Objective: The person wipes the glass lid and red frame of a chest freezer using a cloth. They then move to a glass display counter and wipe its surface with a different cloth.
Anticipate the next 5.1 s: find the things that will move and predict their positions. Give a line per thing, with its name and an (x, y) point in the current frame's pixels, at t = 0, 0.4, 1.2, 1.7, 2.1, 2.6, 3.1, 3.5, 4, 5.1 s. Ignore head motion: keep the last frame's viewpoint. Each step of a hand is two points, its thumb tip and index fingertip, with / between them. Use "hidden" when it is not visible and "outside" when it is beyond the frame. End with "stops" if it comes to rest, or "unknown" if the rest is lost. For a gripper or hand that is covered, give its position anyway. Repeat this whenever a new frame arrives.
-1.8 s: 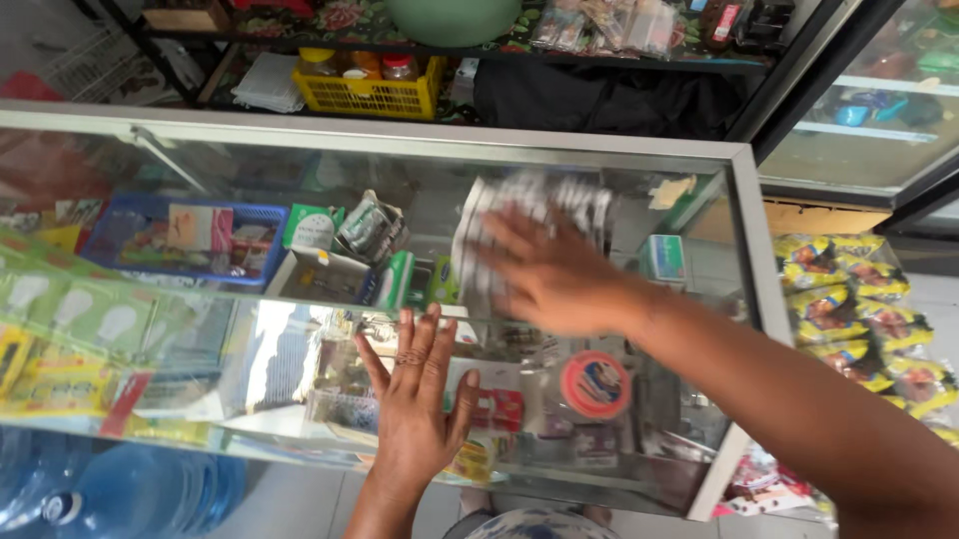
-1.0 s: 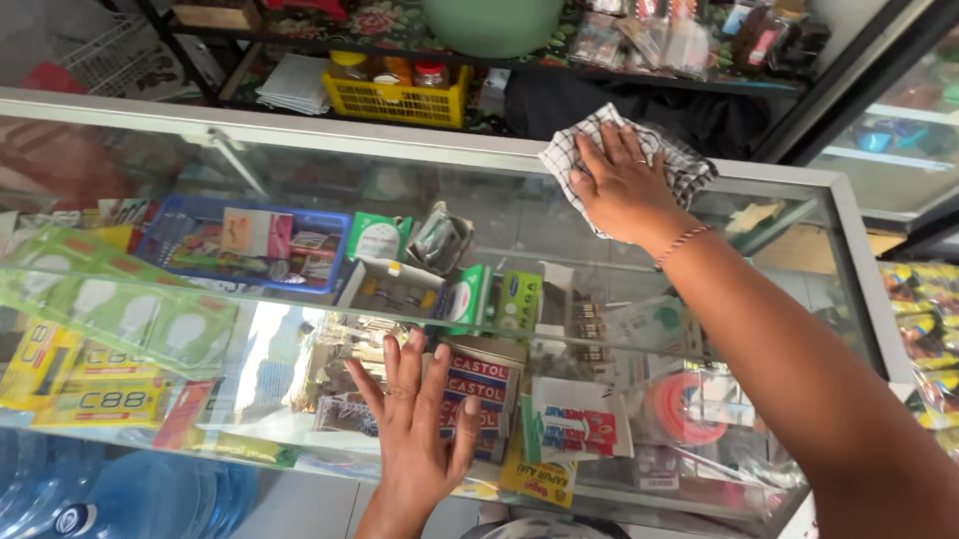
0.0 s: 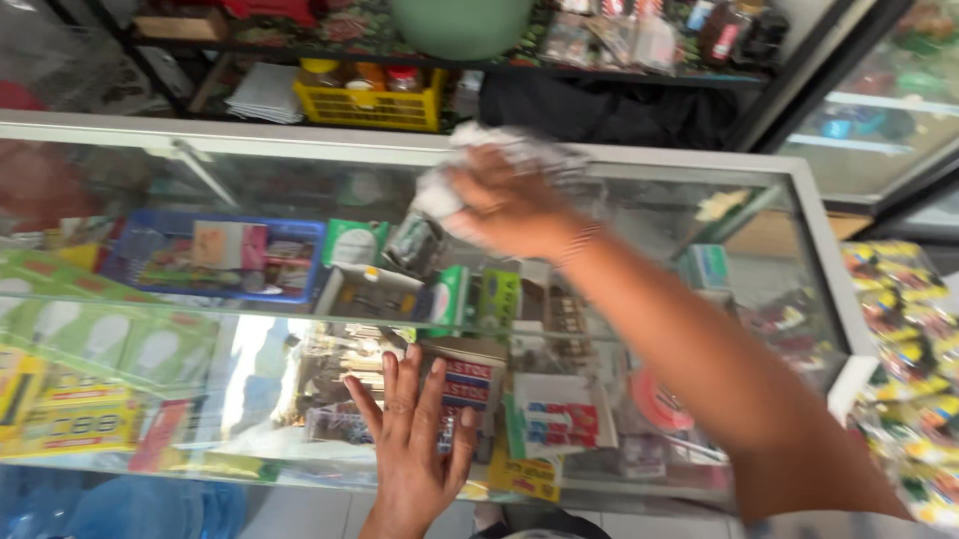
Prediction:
black and white checkered cloth: (499, 180) (733, 213) (755, 280) (553, 238) (297, 230) (370, 215) (532, 277) (464, 340) (503, 344) (718, 326)
left hand: (465, 414)/(437, 364) (488, 415)/(466, 366) (473, 428)/(455, 376) (340, 460)/(304, 408) (223, 499)/(166, 452) (237, 471)/(190, 420) (271, 436)/(229, 386) (281, 433)/(252, 380) (354, 434)/(338, 376) (368, 420)/(362, 367)
right hand: (455, 224)/(447, 174) (676, 232)/(688, 186) (706, 291)/(708, 247) (491, 275)/(505, 218) (226, 282)/(236, 224) (331, 270)/(331, 208) (493, 331)/(501, 280) (420, 372)/(416, 318) (472, 381)/(476, 336) (676, 349)/(682, 313)

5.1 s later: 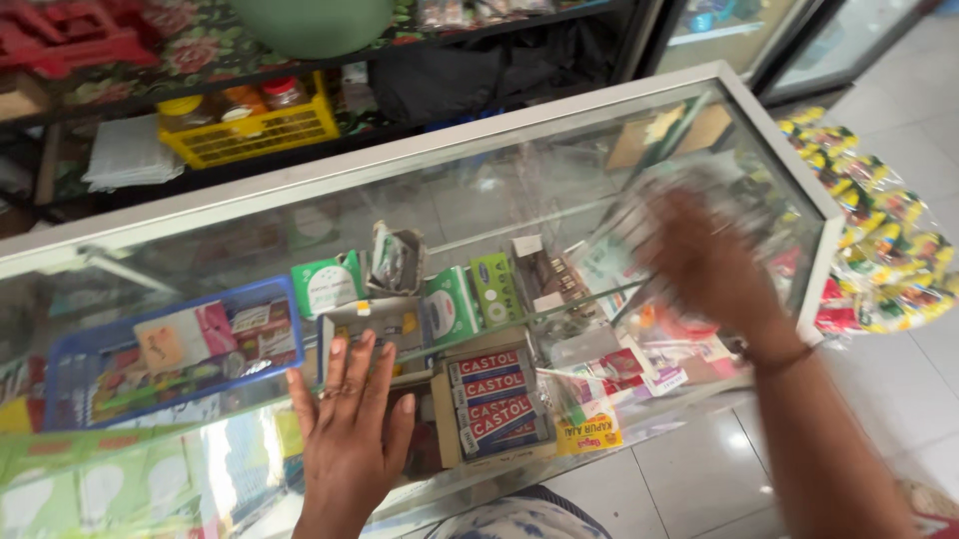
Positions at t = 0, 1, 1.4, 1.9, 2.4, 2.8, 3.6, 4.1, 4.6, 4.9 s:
black and white checkered cloth: (692, 222) (682, 130) (580, 157) (464, 148) (81, 242) (25, 321) (192, 308) (512, 176) (622, 173) (411, 272)
left hand: (407, 399)/(386, 349) (382, 391)/(355, 340) (373, 386)/(349, 337) (387, 412)/(350, 360) (288, 482)/(242, 441) (212, 507)/(156, 474) (257, 465)/(217, 422) (282, 452)/(250, 409) (291, 455)/(267, 406) (325, 454)/(305, 403)
right hand: (661, 253)/(659, 219) (631, 170)/(619, 121) (572, 157)/(554, 131) (424, 181)/(402, 139) (42, 319)/outside (32, 395)/outside (204, 357)/(149, 322) (493, 221)/(481, 210) (554, 200)/(564, 168) (399, 325)/(374, 287)

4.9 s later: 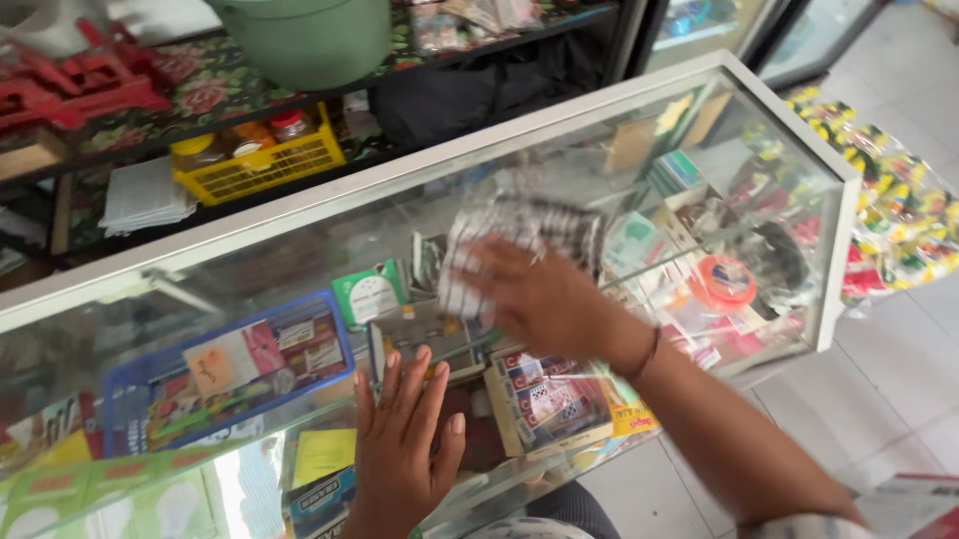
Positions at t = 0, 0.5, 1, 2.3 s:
black and white checkered cloth: (520, 252) (723, 100) (811, 213) (750, 253)
left hand: (454, 421)/(437, 371) (462, 424)/(444, 376) (459, 415)/(439, 366) (524, 422)/(512, 370)
right hand: (508, 303)/(483, 266) (662, 120)/(673, 79) (760, 236)/(762, 191) (733, 251)/(734, 207)

